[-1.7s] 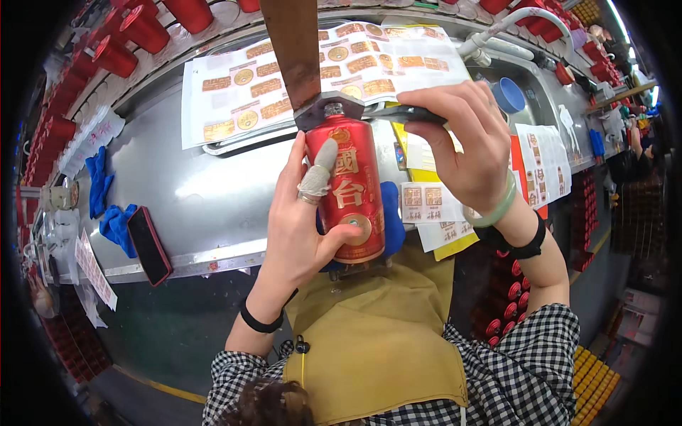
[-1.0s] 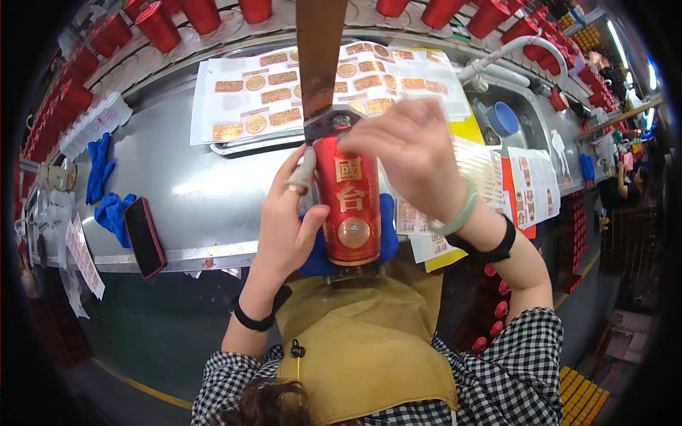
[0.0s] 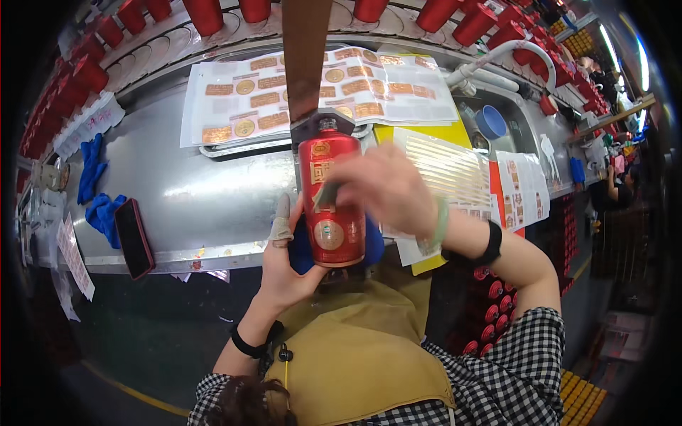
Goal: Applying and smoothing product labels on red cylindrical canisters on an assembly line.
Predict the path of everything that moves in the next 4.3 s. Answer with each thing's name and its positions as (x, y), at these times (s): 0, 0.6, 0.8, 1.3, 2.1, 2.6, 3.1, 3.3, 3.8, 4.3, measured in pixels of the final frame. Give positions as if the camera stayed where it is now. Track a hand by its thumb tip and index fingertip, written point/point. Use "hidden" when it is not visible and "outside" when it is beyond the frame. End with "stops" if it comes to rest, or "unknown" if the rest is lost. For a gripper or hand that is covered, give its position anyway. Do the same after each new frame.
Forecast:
red cylindrical bottle with gold lettering: (332, 198) (328, 198) (348, 189) (330, 192) (330, 200) stops
dark flat scraper: (327, 194) (403, 224) (424, 238) (399, 229) (409, 189) (381, 173) (384, 169) (383, 169) (388, 164) (379, 178)
left hand: (334, 258)/(291, 194) (351, 263)/(325, 186) (363, 264)/(354, 181) (348, 258)/(327, 184) (319, 209)/(276, 162) (330, 197)/(302, 159) (332, 181)/(301, 147) (332, 182)/(302, 146) (328, 184)/(300, 148) (330, 191)/(297, 147)
right hand: (346, 194)/(333, 185) (400, 230)/(407, 212) (408, 243)/(423, 228) (388, 235)/(404, 215) (375, 182)/(393, 177) (345, 175)/(362, 170) (348, 183)/(359, 169) (345, 185)/(358, 166) (366, 168)/(375, 151) (354, 180)/(370, 162)

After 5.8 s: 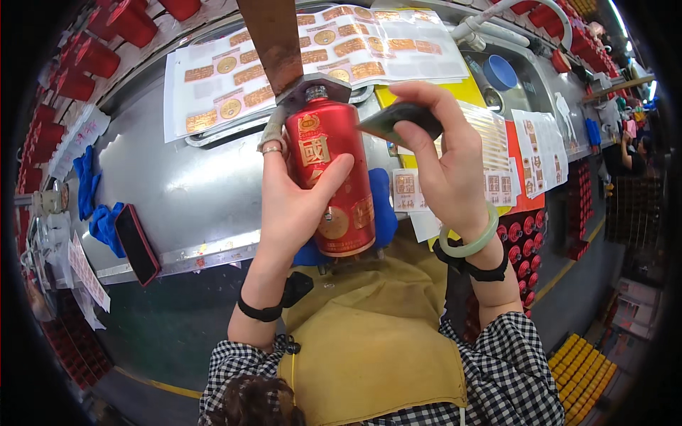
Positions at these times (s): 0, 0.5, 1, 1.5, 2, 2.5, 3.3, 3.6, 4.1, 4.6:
dark flat scraper: (401, 120) (355, 107) (306, 96) (370, 62) (428, 121) (425, 125) (366, 151) (366, 166) (368, 151) (321, 127)
left hand: (344, 157)/(297, 114) (240, 188)/(298, 146) (232, 209)/(287, 151) (308, 230)/(308, 142) (358, 242)/(349, 164) (353, 241)/(350, 162) (352, 246)/(344, 187) (345, 239)/(308, 174) (345, 238)/(310, 172) (359, 237)/(298, 171)
right hand: (399, 128)/(392, 101) (357, 217)/(337, 206) (343, 121)/(325, 111) (370, 69)/(367, 51) (423, 130)/(432, 104) (420, 133)/(429, 106) (375, 155)/(369, 135) (376, 168)/(368, 148) (378, 157)/(372, 139) (344, 131)/(334, 109)

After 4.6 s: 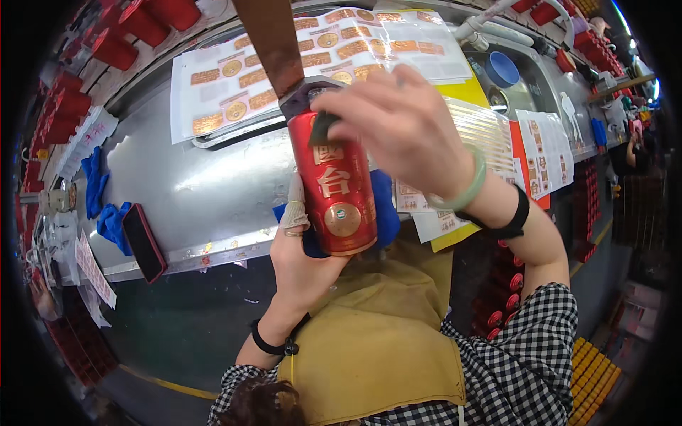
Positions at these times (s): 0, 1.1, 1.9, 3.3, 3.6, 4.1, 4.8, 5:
dark flat scraper: (323, 128) (328, 213) (345, 276) (340, 272) (336, 272) (438, 188) (522, 201) (521, 189)
left hand: (362, 237)/(302, 171) (347, 236)/(301, 176) (349, 236)/(293, 174) (354, 235)/(295, 173) (351, 237)/(293, 178) (364, 243)/(299, 176) (357, 237)/(304, 180) (358, 235)/(304, 179)
right hand: (346, 132)/(335, 110) (366, 208)/(349, 216) (384, 262)/(359, 269) (373, 266)/(356, 266) (371, 255)/(359, 254) (420, 202)/(429, 163) (512, 195)/(518, 194) (508, 185)/(518, 190)

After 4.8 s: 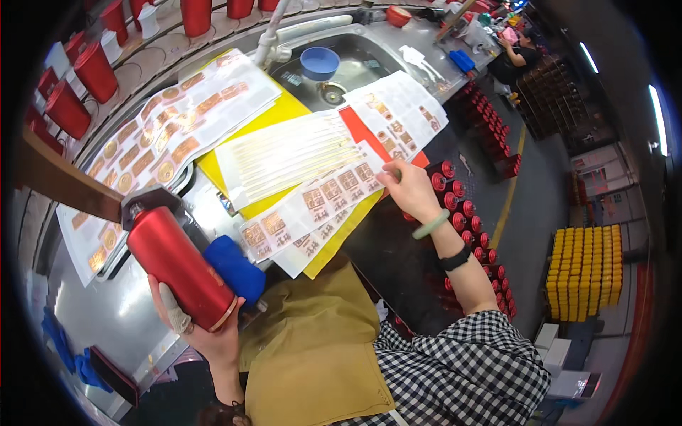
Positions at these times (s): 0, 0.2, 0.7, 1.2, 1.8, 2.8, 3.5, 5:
dark flat scraper: (393, 175) (388, 162) hidden hidden hidden (229, 155) (198, 192) (192, 203)
small gold square decal label: (367, 175) (366, 174) (379, 172) (333, 88) hidden (201, 163) (146, 246) (163, 254)
left hand: (241, 300)/(161, 283) (240, 298)/(161, 282) (244, 301)/(164, 286) (247, 301)/(166, 287) (236, 295)/(171, 291) (241, 302)/(160, 282) (244, 304)/(155, 274) (180, 265)/(151, 240)
right hand: (378, 175)/(386, 170) (371, 169)/(388, 165) (378, 172)/(384, 171) (350, 94)/(350, 92) (316, 101)/(316, 95) (214, 158)/(207, 153) (175, 204)/(162, 201) (159, 233)/(179, 210)

